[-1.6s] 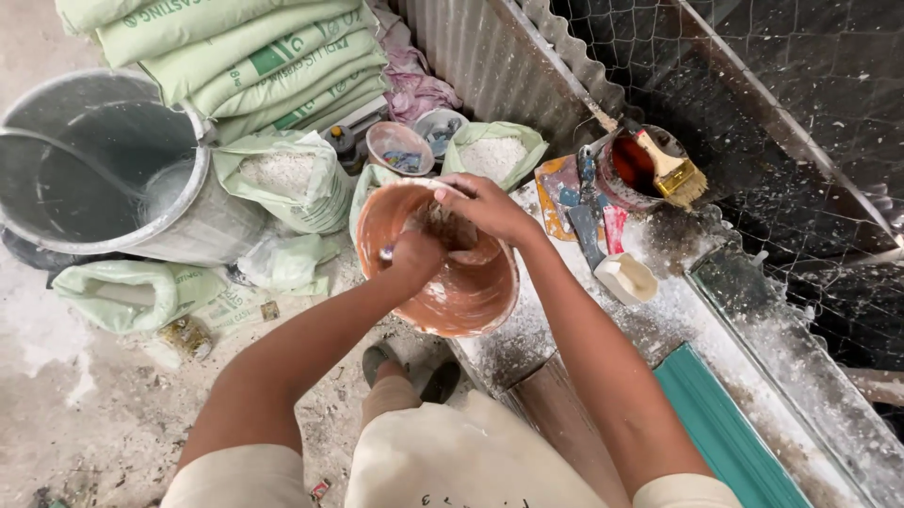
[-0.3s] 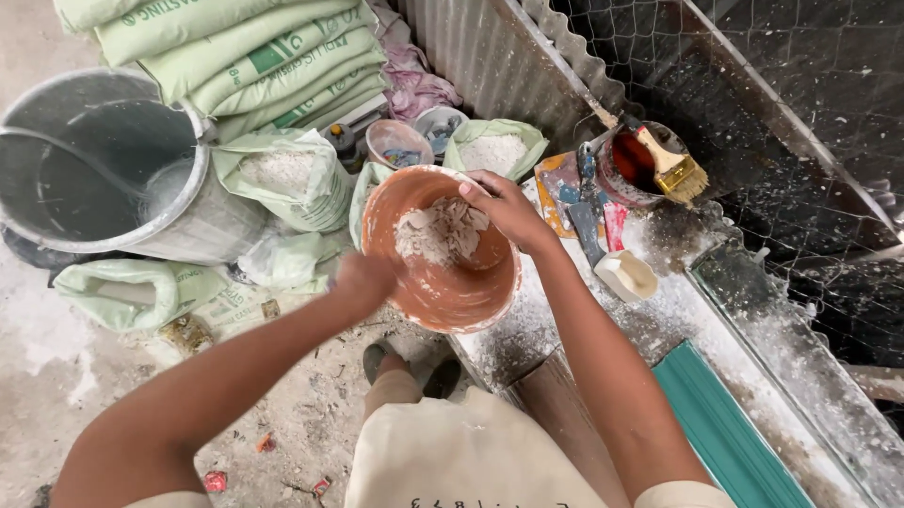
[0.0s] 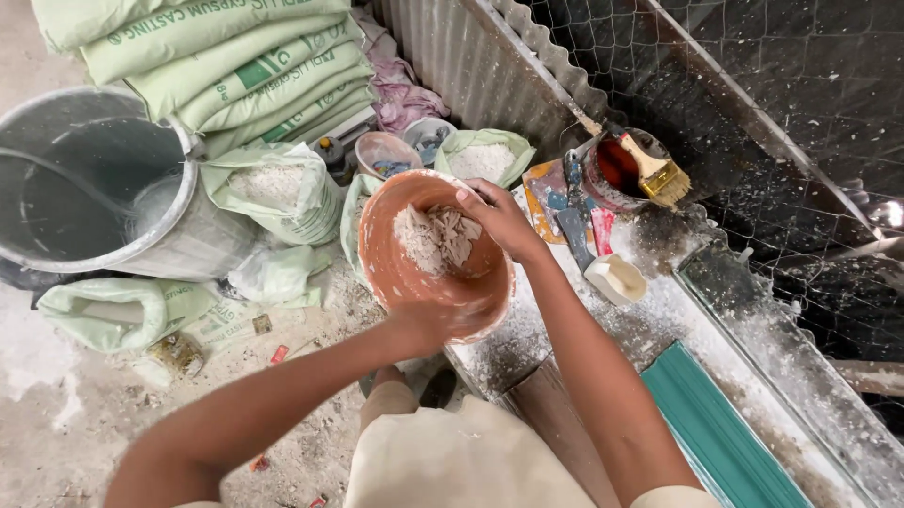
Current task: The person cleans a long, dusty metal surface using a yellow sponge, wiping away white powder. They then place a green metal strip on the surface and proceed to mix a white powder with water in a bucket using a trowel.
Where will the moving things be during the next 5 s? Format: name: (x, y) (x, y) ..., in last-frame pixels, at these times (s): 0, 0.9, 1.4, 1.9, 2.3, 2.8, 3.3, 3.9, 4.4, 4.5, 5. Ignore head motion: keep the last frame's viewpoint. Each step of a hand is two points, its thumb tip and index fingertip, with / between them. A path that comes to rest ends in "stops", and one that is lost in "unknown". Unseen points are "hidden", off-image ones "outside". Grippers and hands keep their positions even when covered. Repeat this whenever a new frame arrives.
orange plastic bucket: (435, 255) (482, 269) (490, 261) (521, 256) (640, 288) (484, 253) (391, 183) (330, 108) (378, 135) (383, 155) (525, 214)
plaster-stained scraper with dark and yellow handle: hidden (515, 279) (504, 291) (515, 267) (496, 231) (529, 206) stops
left hand: (449, 316)/(442, 312) (508, 253)/(510, 266) (519, 274)/(509, 251) (512, 261)/(517, 253) (499, 236)/(503, 248) (394, 242)/(427, 240) (316, 172)/(326, 161) (340, 126)/(326, 62) (376, 153)/(360, 105) (386, 160)/(373, 112) (436, 165)/(464, 183)
right hand: (461, 195)/(458, 189) (544, 223)/(531, 212) (559, 221)/(543, 221) (585, 251)/(582, 235) (693, 337)/(694, 316) (574, 272)/(564, 267) (456, 197)/(440, 184) (412, 158)/(389, 144) (433, 206)/(425, 189) (442, 210)/(434, 190) (575, 257)/(596, 244)

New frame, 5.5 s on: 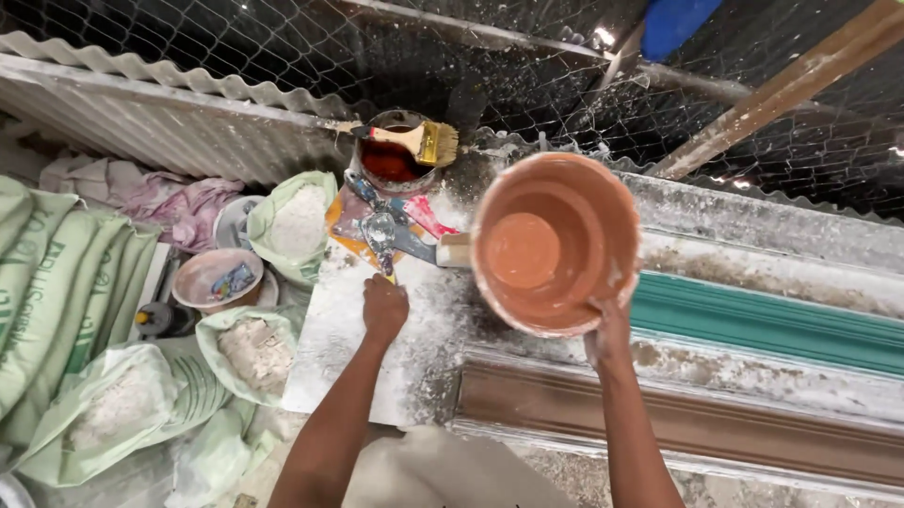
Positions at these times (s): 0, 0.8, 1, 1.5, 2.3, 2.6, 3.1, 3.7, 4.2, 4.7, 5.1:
orange plastic bucket: (554, 244) (577, 222) (581, 216) (591, 211) (484, 274) (368, 313) (315, 324) (327, 325) (315, 318) (324, 320) (354, 321)
plaster-stained scraper with dark and yellow handle: (380, 241) (426, 225) stops
wide paintbrush with wooden handle: (420, 141) (432, 134) (424, 126) (415, 114) (318, 160) (195, 285) (329, 332) hidden hidden (309, 359) (351, 355)
left hand: (403, 286)/(380, 280) (418, 135)/(418, 144) (416, 113)/(410, 129) (421, 119)/(405, 98) (298, 167)/(298, 156) (180, 278)/(204, 257) (338, 331)/(338, 329) (371, 315)/(365, 296) (348, 335)/(338, 321) (318, 353)/(315, 342) (367, 357)/(362, 344)
right hand: (591, 297)/(607, 265) (614, 268)/(619, 245) (617, 265)/(623, 241) (622, 263)/(630, 239) (535, 325)/(537, 297) (436, 339)/(439, 295) (393, 366)/(375, 320) (397, 374)/(392, 325) (389, 373)/(382, 327) (393, 369)/(398, 320) (412, 373)/(431, 311)

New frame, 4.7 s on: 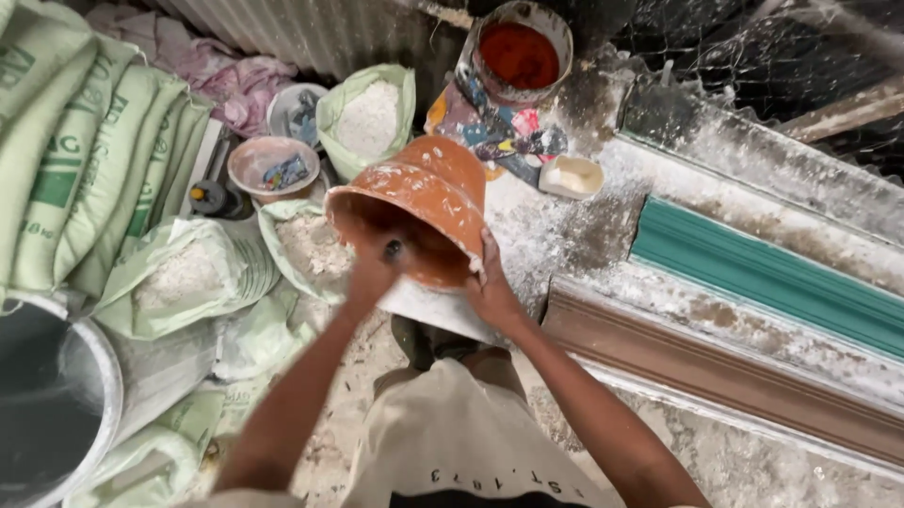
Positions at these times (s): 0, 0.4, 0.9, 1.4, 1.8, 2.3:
orange plastic bucket: (412, 212) (449, 216) (442, 215) (446, 222) (464, 225) (448, 208)
wide paintbrush with wooden handle: (394, 248) (438, 250) (440, 236) (409, 245) (459, 244) (436, 228)
left hand: (400, 246)/(398, 234) (452, 256)/(446, 243) (457, 241)/(451, 224) (413, 244)/(412, 224) (462, 252)/(455, 242) (441, 234)/(434, 228)
right hand: (474, 273)/(489, 224) (500, 278)/(531, 219) (497, 281)/(522, 223) (489, 286)/(519, 242) (516, 280)/(537, 210) (497, 280)/(526, 230)

